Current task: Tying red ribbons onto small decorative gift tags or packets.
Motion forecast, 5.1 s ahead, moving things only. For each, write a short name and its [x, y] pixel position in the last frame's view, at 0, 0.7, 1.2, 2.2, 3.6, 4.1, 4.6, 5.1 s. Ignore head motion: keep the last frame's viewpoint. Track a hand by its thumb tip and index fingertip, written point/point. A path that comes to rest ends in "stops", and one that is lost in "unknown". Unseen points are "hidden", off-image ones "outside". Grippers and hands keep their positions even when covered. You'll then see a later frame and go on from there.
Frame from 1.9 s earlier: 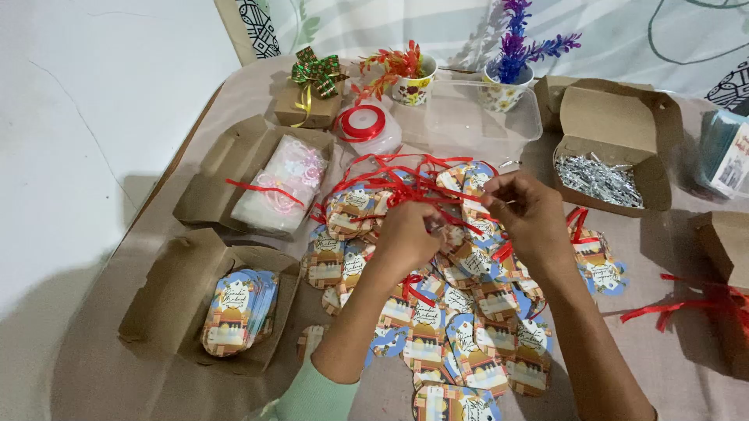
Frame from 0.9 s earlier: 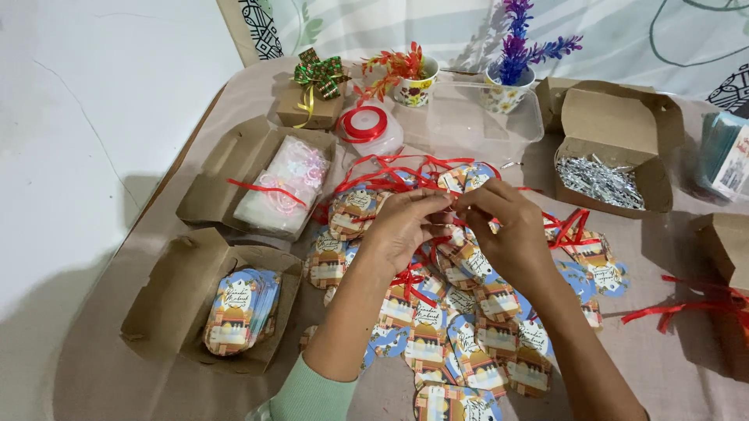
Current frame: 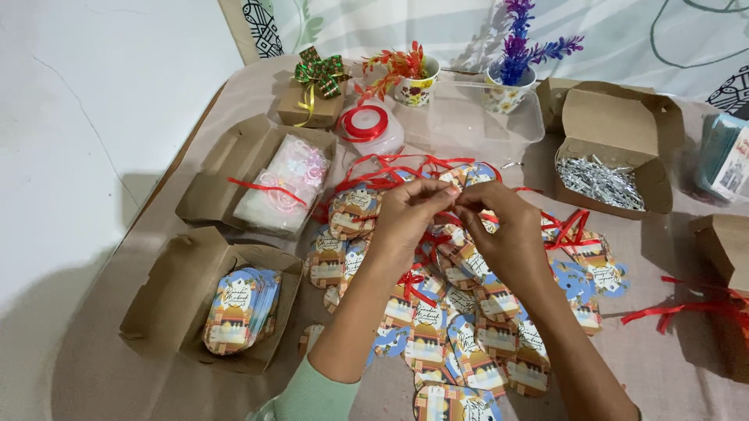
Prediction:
short red ribbon: [451, 207] [451, 210] [450, 209] [449, 213] [457, 219] [449, 225] [458, 198] [462, 197]
silver twist tie: hidden hidden hidden [452, 197] [476, 207] [477, 203] stops
left hand: [459, 192]/[454, 186] [458, 186]/[453, 178] [459, 187]/[452, 178] [446, 183]/[437, 179] [431, 249]/[431, 239] [444, 223]/[442, 221] [444, 194]/[428, 180] [457, 200]/[455, 187]
right hand: [458, 204]/[457, 203] [456, 211]/[458, 200] [456, 210]/[456, 202] [459, 209]/[460, 206] [481, 210]/[474, 202] [465, 235]/[457, 230] [479, 209]/[476, 200] [476, 209]/[474, 199]

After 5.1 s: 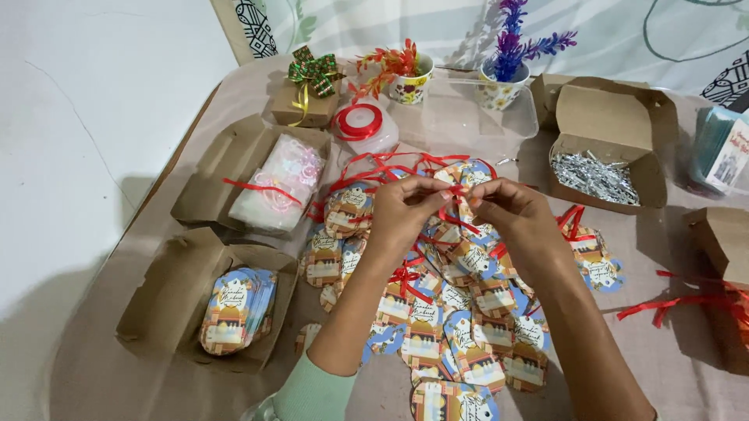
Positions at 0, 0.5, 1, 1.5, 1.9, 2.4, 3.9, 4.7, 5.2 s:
short red ribbon: [456, 194] [457, 196] [455, 199] [460, 200] [457, 196] [454, 190] [458, 203] [461, 211] [456, 211]
silver twist tie: [470, 196] [477, 198] [469, 203] [467, 205] [470, 206] [465, 209] [458, 196] [456, 201] [452, 200]
left hand: [452, 197]/[449, 184] [450, 197]/[449, 182] [451, 191]/[446, 179] [459, 201]/[457, 188] [451, 194]/[445, 179] [449, 188]/[444, 176] [452, 200]/[452, 181] [453, 216]/[452, 197] [453, 212]/[445, 196]
right hand: [471, 205]/[469, 196] [480, 204]/[484, 192] [472, 211]/[474, 202] [470, 210]/[478, 200] [474, 211]/[473, 202] [469, 215]/[470, 203] [463, 206]/[464, 197] stops

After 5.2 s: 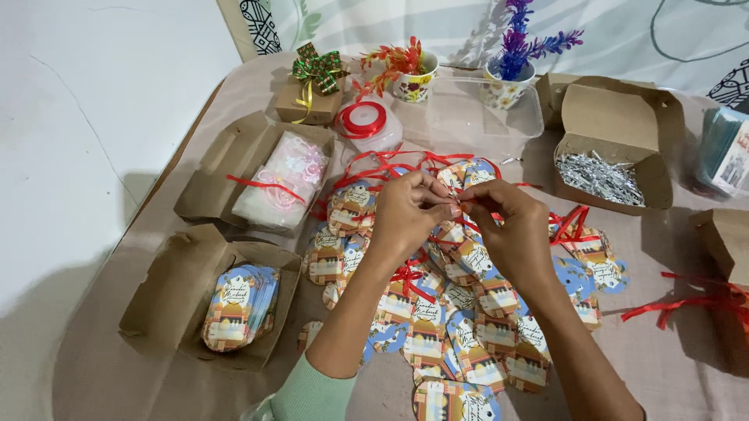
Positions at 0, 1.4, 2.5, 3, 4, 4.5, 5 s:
left hand: [456, 211]/[448, 194] [447, 186]/[449, 182] [443, 182]/[446, 180] [442, 182]/[444, 179] [451, 186]/[438, 174] [456, 190]/[447, 178] [464, 200]/[457, 192]
right hand: [466, 203]/[462, 196] [458, 204]/[455, 196] [456, 205]/[454, 193] [453, 207]/[450, 194] [454, 205]/[452, 195] [454, 204]/[454, 203] [451, 210]/[455, 211]

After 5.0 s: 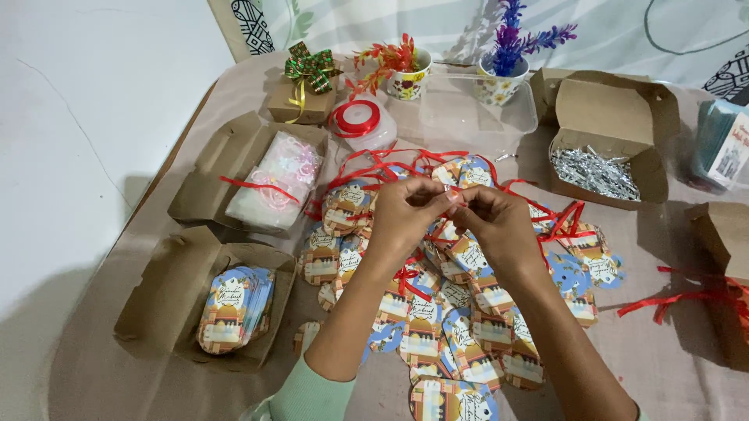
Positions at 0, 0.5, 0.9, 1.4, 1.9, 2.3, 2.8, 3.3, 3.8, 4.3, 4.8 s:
short red ribbon: [452, 201] [445, 210] [454, 218] [464, 233] [479, 215] [479, 208] [464, 205] [459, 208] [460, 206] stops
silver twist tie: [454, 191] [452, 195] [460, 210] hidden hidden hidden [466, 186] stops
blue and brown printed gift tag: hidden hidden hidden hidden hidden [464, 234] [452, 204] [458, 193] [460, 191] [461, 190] [462, 199]
left hand: [458, 196]/[451, 189] [453, 188]/[451, 189] [440, 216]/[444, 219] [423, 246]/[426, 229] [468, 279]/[472, 252] [463, 253]/[473, 235] [443, 188]/[432, 176] [455, 192]/[450, 173] [458, 191]/[457, 172] [458, 192]/[457, 174] [458, 196]/[464, 179]
right hand: [446, 207]/[450, 208] [449, 206]/[448, 207] [464, 216]/[465, 213] [471, 231]/[470, 229] [481, 208]/[481, 207] [478, 204]/[482, 204] [470, 201]/[471, 197] [467, 199]/[462, 195] [471, 198]/[467, 187] stops

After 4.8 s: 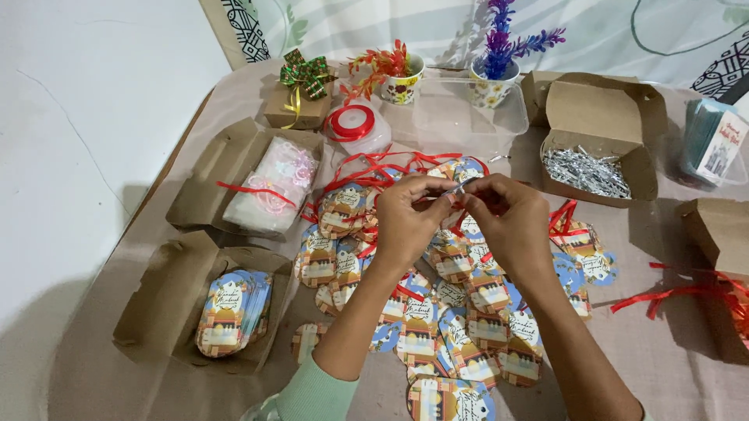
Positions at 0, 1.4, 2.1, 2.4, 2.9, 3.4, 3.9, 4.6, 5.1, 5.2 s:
short red ribbon: [455, 203] [456, 185] [458, 188] [459, 189] [459, 189] [457, 190] [457, 192] [463, 202] stops
blue and brown printed gift tag: [455, 200] [451, 210] [452, 210] [452, 212] [451, 212] [448, 214] [447, 216] [454, 216] stops
left hand: [451, 197]/[457, 181] [453, 189]/[452, 172] [453, 193]/[453, 174] [454, 194]/[453, 174] [456, 191]/[453, 175] [456, 196]/[451, 180] [453, 195]/[452, 180] [450, 206]/[459, 197] [456, 206]/[464, 191] [456, 206]/[462, 191]
right hand: [468, 200]/[465, 190] [472, 186]/[476, 179] [464, 195]/[472, 178] [462, 196]/[471, 176] [461, 196]/[468, 176] [458, 199]/[467, 174] [458, 199]/[469, 167] [465, 210]/[477, 179] [465, 208]/[489, 188] [463, 207]/[489, 182]

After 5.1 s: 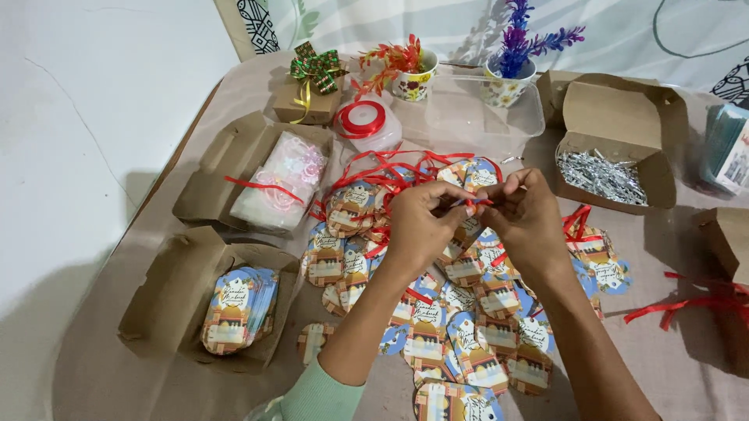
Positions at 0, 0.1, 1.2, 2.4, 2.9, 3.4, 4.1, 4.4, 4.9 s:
short red ribbon: [476, 202] [475, 201] [475, 193] [479, 194] [484, 199] [467, 183] [489, 160] [520, 77] [462, 73]
blue and brown printed gift tag: [466, 218] [465, 218] [465, 206] [463, 205] [468, 209] [457, 203] [485, 178] [513, 101] [460, 91]
left hand: [468, 208]/[476, 193] [468, 208]/[475, 192] [466, 205]/[466, 175] [468, 215]/[463, 194] [469, 218]/[460, 202] [462, 204]/[444, 186] [449, 206]/[445, 185] [431, 192]/[433, 190] [422, 193]/[430, 187]
right hand: [477, 210]/[502, 190] [475, 208]/[503, 184] [479, 200]/[501, 176] [480, 197]/[506, 181] [481, 206]/[509, 186] [474, 207]/[510, 159] [503, 192]/[507, 188] [528, 117]/[527, 115] [485, 95]/[475, 98]

